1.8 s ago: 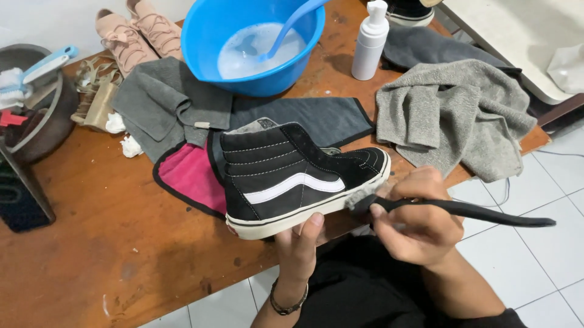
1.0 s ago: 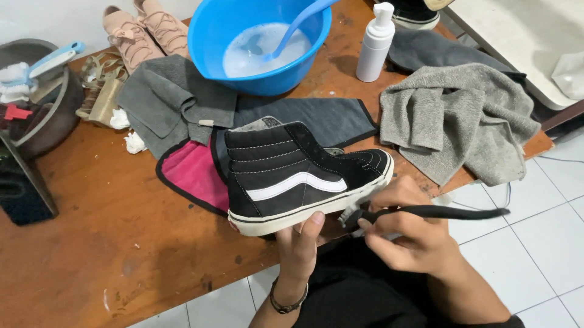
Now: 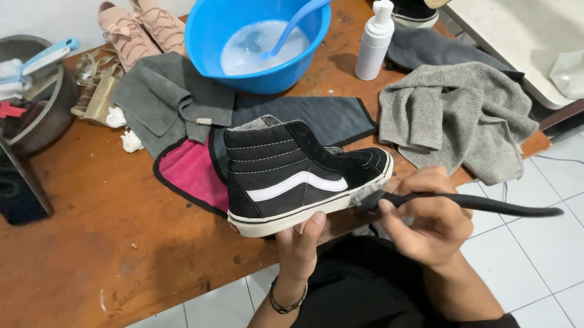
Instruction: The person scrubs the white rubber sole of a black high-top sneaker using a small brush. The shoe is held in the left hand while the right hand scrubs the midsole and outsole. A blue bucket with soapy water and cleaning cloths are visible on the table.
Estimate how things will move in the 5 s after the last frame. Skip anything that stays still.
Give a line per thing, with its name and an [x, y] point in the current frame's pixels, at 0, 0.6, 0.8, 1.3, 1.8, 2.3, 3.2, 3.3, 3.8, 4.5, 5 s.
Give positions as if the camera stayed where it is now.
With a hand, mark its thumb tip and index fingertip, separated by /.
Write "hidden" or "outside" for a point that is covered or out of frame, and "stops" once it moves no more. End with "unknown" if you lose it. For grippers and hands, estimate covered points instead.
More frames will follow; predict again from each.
black long-handled brush: [456, 200] [431, 208] [432, 205] [435, 190] [445, 181] [441, 182] [430, 205] [436, 204] [420, 224] [420, 216] [419, 223]
left hand: [321, 214]/[292, 176] [320, 215]/[285, 174] [319, 214]/[297, 176] [320, 215]/[292, 173] [320, 215]/[297, 177] [323, 215]/[304, 181] [323, 208]/[299, 181] [321, 210]/[298, 178] [317, 210]/[295, 179] [315, 210]/[281, 174] [317, 210]/[288, 173]
right hand: [382, 202]/[407, 211] [364, 218]/[387, 230] [371, 218]/[389, 226] [379, 217]/[391, 212] [373, 211]/[407, 224] [374, 208]/[384, 197] [368, 227]/[368, 218] [372, 221]/[377, 217] [365, 234]/[355, 232] [366, 236]/[359, 232] [361, 235]/[361, 237]

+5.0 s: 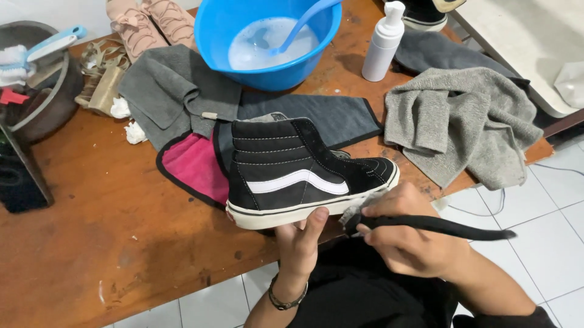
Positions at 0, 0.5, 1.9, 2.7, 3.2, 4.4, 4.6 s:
black long-handled brush: [427, 223] [427, 220] [432, 217] [478, 192] [475, 197] [471, 191] [460, 203]
left hand: [324, 207]/[295, 170] [323, 207]/[297, 171] [324, 206]/[301, 172] [324, 205]/[304, 173] [323, 207]/[300, 170] [324, 206]/[317, 205] [323, 205]/[299, 168]
right hand: [367, 233]/[368, 235] [365, 229]/[378, 238] [370, 230]/[379, 238] [398, 201]/[417, 214] [397, 208]/[414, 216] [398, 206]/[417, 212] [389, 215]/[402, 224]

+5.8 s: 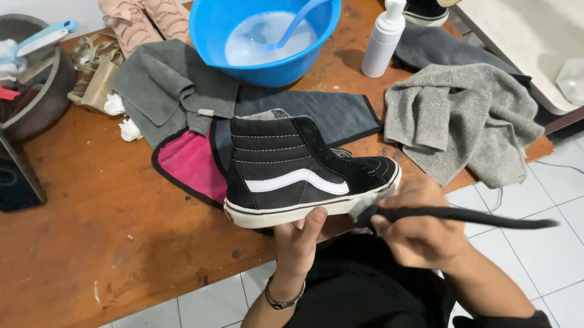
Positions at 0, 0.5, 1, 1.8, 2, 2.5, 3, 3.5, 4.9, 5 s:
black high-top sneaker with white stripe: [302, 174] [302, 173] [304, 173] [304, 172] [302, 171] [294, 152] [299, 147] [293, 151] [297, 180] [298, 177]
black long-handled brush: [454, 214] [448, 210] [441, 205] [431, 224] [417, 225] [471, 193] [412, 54] [407, 99] [460, 190] [462, 186]
left hand: [322, 207]/[299, 168] [322, 209]/[300, 168] [322, 210]/[292, 170] [322, 209]/[300, 170] [319, 207]/[304, 171] [307, 203]/[290, 176] [301, 196]/[297, 177] [296, 197]/[291, 175] [324, 215]/[316, 185] [326, 214]/[313, 180]
right hand: [381, 220]/[394, 231] [373, 219]/[391, 227] [374, 223]/[386, 230] [366, 229]/[376, 238] [359, 235]/[364, 240] [409, 199]/[433, 214] [364, 89]/[374, 39] [376, 125]/[365, 87] [386, 212]/[411, 203] [390, 207]/[417, 199]

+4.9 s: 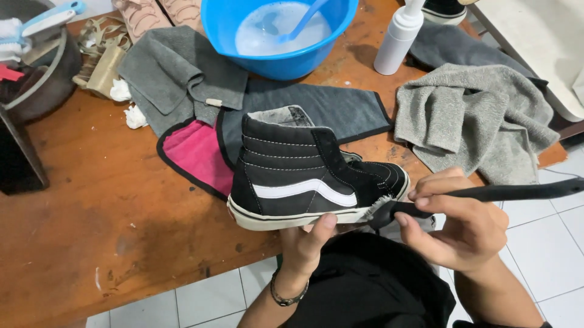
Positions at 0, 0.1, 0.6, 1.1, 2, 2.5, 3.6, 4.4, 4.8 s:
black high-top sneaker with white stripe: [307, 176] [307, 173] [304, 164] [312, 164] stops
black long-handled brush: [476, 194] [479, 190] [477, 196] [478, 194] [453, 216] [468, 220] [502, 188] [484, 191] [469, 200]
left hand: [333, 213]/[326, 182] [335, 212]/[323, 177] [326, 200]/[309, 166] [335, 200]/[327, 188] [334, 198]/[320, 168] [335, 200]/[325, 173] [334, 201]/[315, 167] stops
right hand: [398, 214]/[425, 205] [402, 209]/[431, 202] [399, 208]/[422, 211] [395, 205]/[416, 208] [377, 227]/[388, 225] [386, 217]/[399, 223] [421, 194]/[447, 199] [401, 208]/[422, 205] [394, 220]/[413, 218]

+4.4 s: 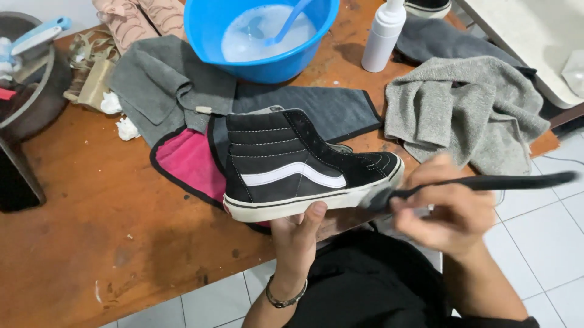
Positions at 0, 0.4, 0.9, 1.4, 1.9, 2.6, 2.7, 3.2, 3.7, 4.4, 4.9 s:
black long-handled brush: [469, 183] [454, 193] [477, 182] [473, 179] [452, 186] [480, 178] [451, 197] [454, 180] [465, 140] [455, 166] [477, 158]
right hand: [388, 205]/[409, 200] [382, 217]/[401, 214] [396, 192]/[421, 198] [388, 195]/[410, 196] [378, 208]/[398, 210] [400, 187]/[426, 192] [377, 211]/[398, 214] [382, 199]/[403, 201] [407, 167]/[426, 161] [384, 192]/[404, 191] [405, 175]/[431, 180]

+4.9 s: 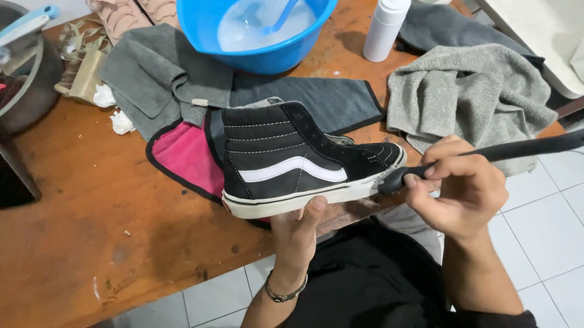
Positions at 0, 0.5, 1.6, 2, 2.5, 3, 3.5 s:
black high-top sneaker with white stripe: [301, 163] [301, 164] [299, 161] [297, 162] [295, 166] [287, 170] [283, 168]
black long-handled brush: [484, 155] [456, 187] [467, 168] [490, 164] [445, 209] [417, 185] [411, 163]
left hand: [322, 197]/[299, 156] [321, 200]/[299, 161] [320, 194]/[296, 159] [319, 197]/[290, 156] [307, 192]/[273, 155] [305, 195]/[269, 161] [310, 195]/[270, 159]
right hand: [409, 172]/[435, 177] [380, 207]/[401, 209] [392, 184]/[415, 191] [407, 173]/[429, 182] [393, 214]/[436, 212] [376, 187]/[382, 174] [458, 108]/[550, 66]

